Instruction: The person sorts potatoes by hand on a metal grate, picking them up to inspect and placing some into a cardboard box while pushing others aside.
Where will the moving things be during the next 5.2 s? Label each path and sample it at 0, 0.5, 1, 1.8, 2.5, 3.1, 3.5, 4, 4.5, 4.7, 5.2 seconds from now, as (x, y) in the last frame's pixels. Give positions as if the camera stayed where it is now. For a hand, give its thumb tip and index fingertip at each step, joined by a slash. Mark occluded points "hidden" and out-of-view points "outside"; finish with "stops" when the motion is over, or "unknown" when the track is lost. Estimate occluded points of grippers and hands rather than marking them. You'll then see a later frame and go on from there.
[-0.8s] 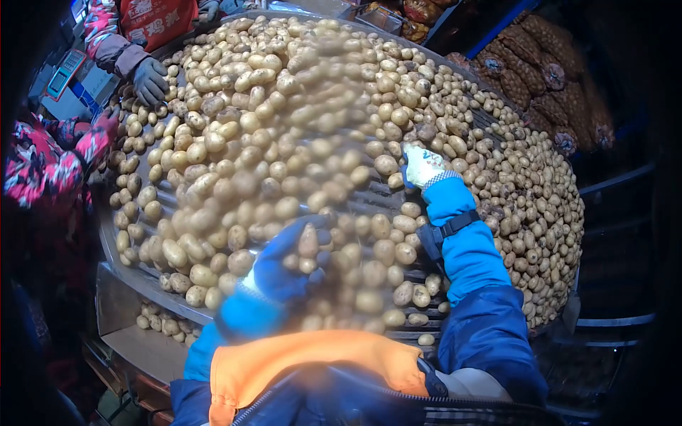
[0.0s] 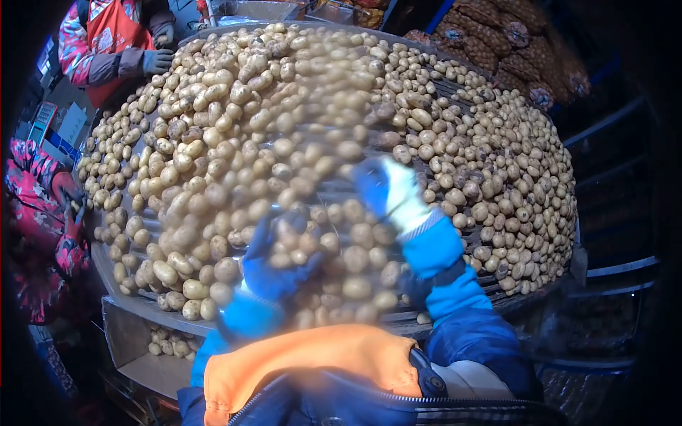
handful of small potatoes: (293, 246) (279, 246) (274, 252) (265, 278) (222, 324) (163, 365) hidden hidden hidden hidden hidden
left hand: (294, 240)/(286, 211) (252, 226)/(277, 214) (265, 249)/(273, 218) (250, 276)/(259, 238) (215, 322)/(205, 280) (151, 366)/(147, 343) (107, 402)/(107, 394) (116, 323)/(132, 318) (258, 211)/(284, 230) (254, 202)/(280, 218) (243, 216)/(272, 229)
right hand: (357, 184)/(359, 179) (419, 166)/(410, 144) (418, 158)/(413, 147) (265, 270)/(257, 248) (227, 316)/(203, 296) (235, 229)/(222, 199) (231, 235)/(219, 208) (319, 203)/(319, 179) (335, 125)/(329, 109) (339, 123)/(335, 109) (331, 113)/(333, 105)

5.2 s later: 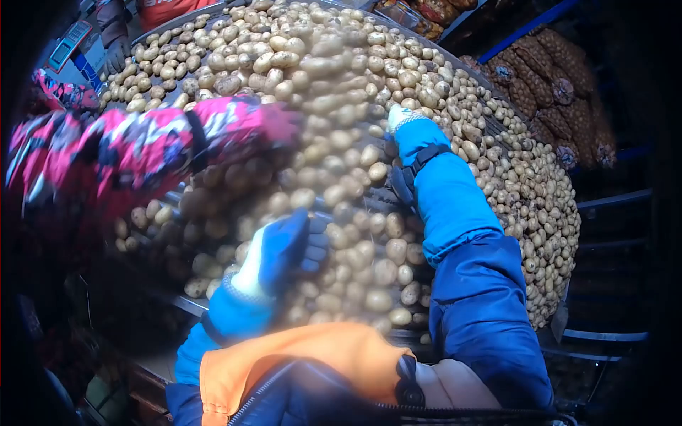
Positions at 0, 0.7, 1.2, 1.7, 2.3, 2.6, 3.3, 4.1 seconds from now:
few small yellow potatoes: hidden (315, 252) (296, 244) (308, 220) (252, 258) (242, 272) (253, 277) (247, 262)
left hand: (301, 208)/(323, 227) (314, 216)/(335, 215) (295, 202)/(320, 218) (284, 190)/(324, 188) (243, 221)/(273, 226) (239, 234)/(263, 242) (252, 238)/(274, 250) (244, 226)/(263, 230)
right hand: (392, 120)/(394, 112) (382, 147)/(381, 129) (372, 139)/(359, 126) (329, 213)/(320, 187) (244, 125)/(253, 96) (207, 208)/(208, 165) (366, 204)/(361, 176) (349, 120)/(351, 97)

